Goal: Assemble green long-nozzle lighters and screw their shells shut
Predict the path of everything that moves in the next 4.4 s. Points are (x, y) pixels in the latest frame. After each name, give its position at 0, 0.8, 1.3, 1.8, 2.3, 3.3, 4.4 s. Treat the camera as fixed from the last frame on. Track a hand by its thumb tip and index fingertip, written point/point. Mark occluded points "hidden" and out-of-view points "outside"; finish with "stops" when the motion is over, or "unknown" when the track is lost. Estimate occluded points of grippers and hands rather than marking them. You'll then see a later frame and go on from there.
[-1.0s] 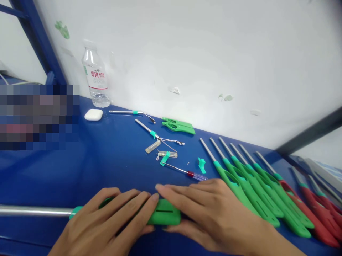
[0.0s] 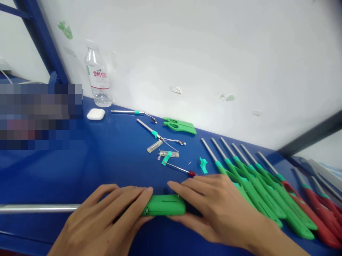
purple and red screwdriver: (189, 173) (186, 170) (191, 165) (207, 177) (204, 180) (205, 190) (202, 190)
right hand: (169, 217)/(167, 188) (190, 168)/(193, 167) (189, 165)/(194, 162) (210, 158)/(211, 171) (205, 162)/(208, 176) (202, 183)/(208, 179) (202, 190)/(200, 168)

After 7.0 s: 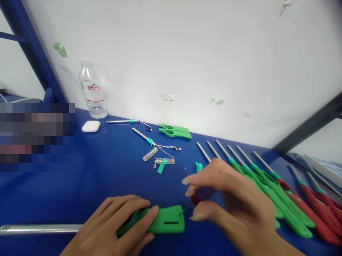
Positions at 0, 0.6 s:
right hand: (190, 204)/(181, 176) (191, 198)/(181, 174)

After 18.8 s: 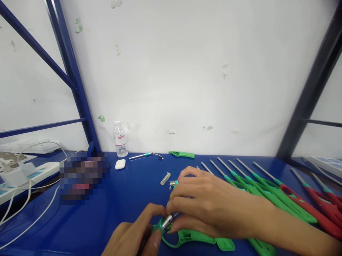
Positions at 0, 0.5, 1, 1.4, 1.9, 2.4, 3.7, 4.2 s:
metal nozzle with wires: (160, 228) (155, 224) (153, 219) (151, 217) (142, 213) (145, 222) (144, 228) (144, 228)
right hand: (167, 230)/(170, 215) (173, 215)/(179, 217) (172, 212)/(178, 217) (172, 210)/(177, 216) (163, 233)/(162, 196) (192, 232)/(183, 199) (192, 238)/(188, 236) (191, 236)/(187, 239)

